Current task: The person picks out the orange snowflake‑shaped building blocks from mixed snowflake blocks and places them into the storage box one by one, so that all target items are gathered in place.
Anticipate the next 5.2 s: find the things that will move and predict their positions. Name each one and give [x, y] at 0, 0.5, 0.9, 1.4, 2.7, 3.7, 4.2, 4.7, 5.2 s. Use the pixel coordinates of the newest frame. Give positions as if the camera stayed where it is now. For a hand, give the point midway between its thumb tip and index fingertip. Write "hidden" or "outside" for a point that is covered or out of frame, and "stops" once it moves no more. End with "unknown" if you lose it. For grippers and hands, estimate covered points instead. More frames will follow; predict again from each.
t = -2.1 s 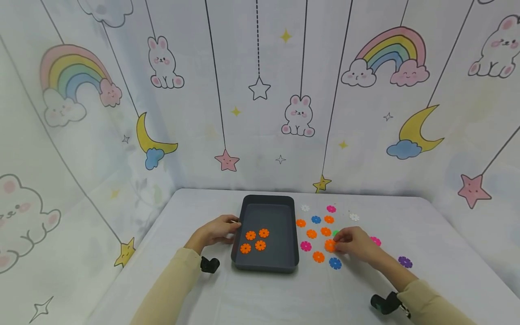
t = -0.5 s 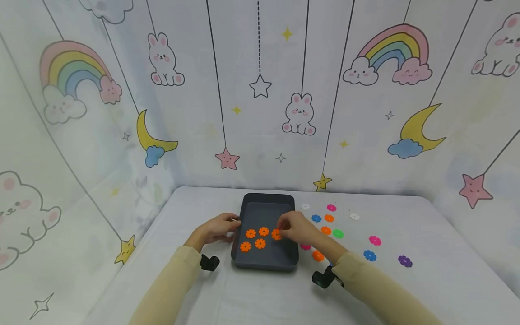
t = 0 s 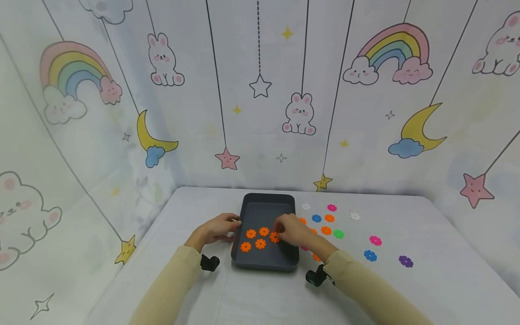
orange snowflake block: [330, 218] [330, 218] [330, 218] [330, 218] [329, 218] [331, 217] [323, 212] [293, 207] [266, 208]
right hand: [276, 235] [276, 235] [278, 237] [300, 234] [335, 216] [337, 215] [327, 211] [298, 205] [270, 208]

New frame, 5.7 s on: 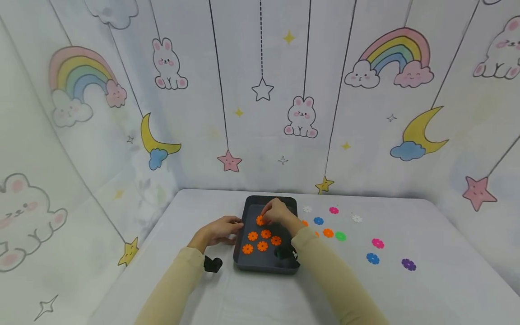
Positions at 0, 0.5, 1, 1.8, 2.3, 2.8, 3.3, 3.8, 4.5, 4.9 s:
orange snowflake block: [328, 233] [328, 233] [328, 233] [328, 233] [328, 232] [328, 232] [327, 232] [321, 222] [285, 216] [273, 219]
right hand: [263, 218] [260, 222] [270, 218] [324, 226] [331, 233] [331, 233] [329, 230] [324, 221] [288, 214] [275, 217]

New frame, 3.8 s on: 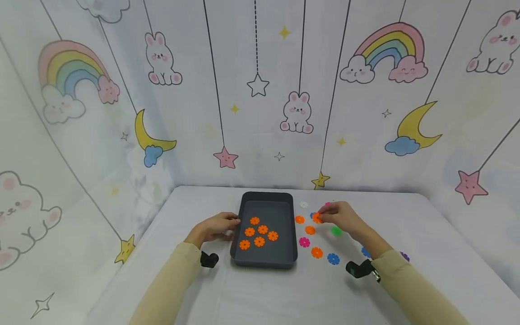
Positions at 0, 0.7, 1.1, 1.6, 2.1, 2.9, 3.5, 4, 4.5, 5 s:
orange snowflake block: [317, 218] [281, 212] [270, 215] [265, 219] stops
right hand: [320, 216] [285, 210] [272, 213] [267, 216] [268, 217] [302, 212] [302, 220] [303, 220] [307, 218] [302, 214]

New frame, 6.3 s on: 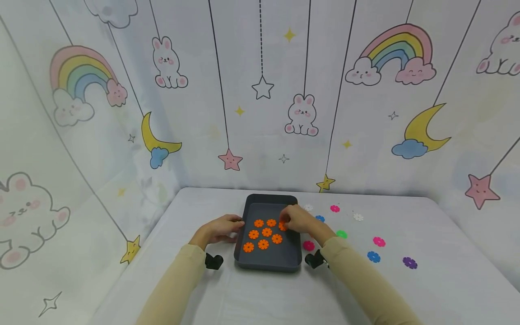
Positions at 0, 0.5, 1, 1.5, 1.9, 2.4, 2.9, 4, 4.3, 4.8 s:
orange snowflake block: [314, 234] [314, 234] [314, 234] [314, 234] [314, 232] [315, 233] [311, 227] [276, 249] stops
right hand: [283, 225] [284, 224] [306, 223] [318, 232] [318, 234] [320, 232] [315, 226] [277, 246] stops

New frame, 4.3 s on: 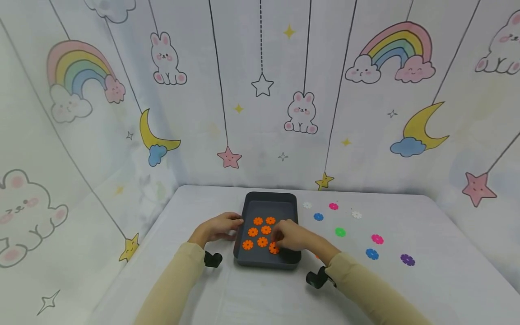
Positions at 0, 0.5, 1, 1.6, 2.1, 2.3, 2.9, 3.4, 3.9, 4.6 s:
orange snowflake block: [320, 254] [320, 254] [320, 254] [320, 254] [320, 254] [320, 254] [318, 253] [306, 228] [287, 209] [281, 215]
right hand: [275, 245] [277, 244] [295, 237] [323, 247] [324, 253] [323, 255] [322, 250] [310, 228] [289, 208] [281, 214]

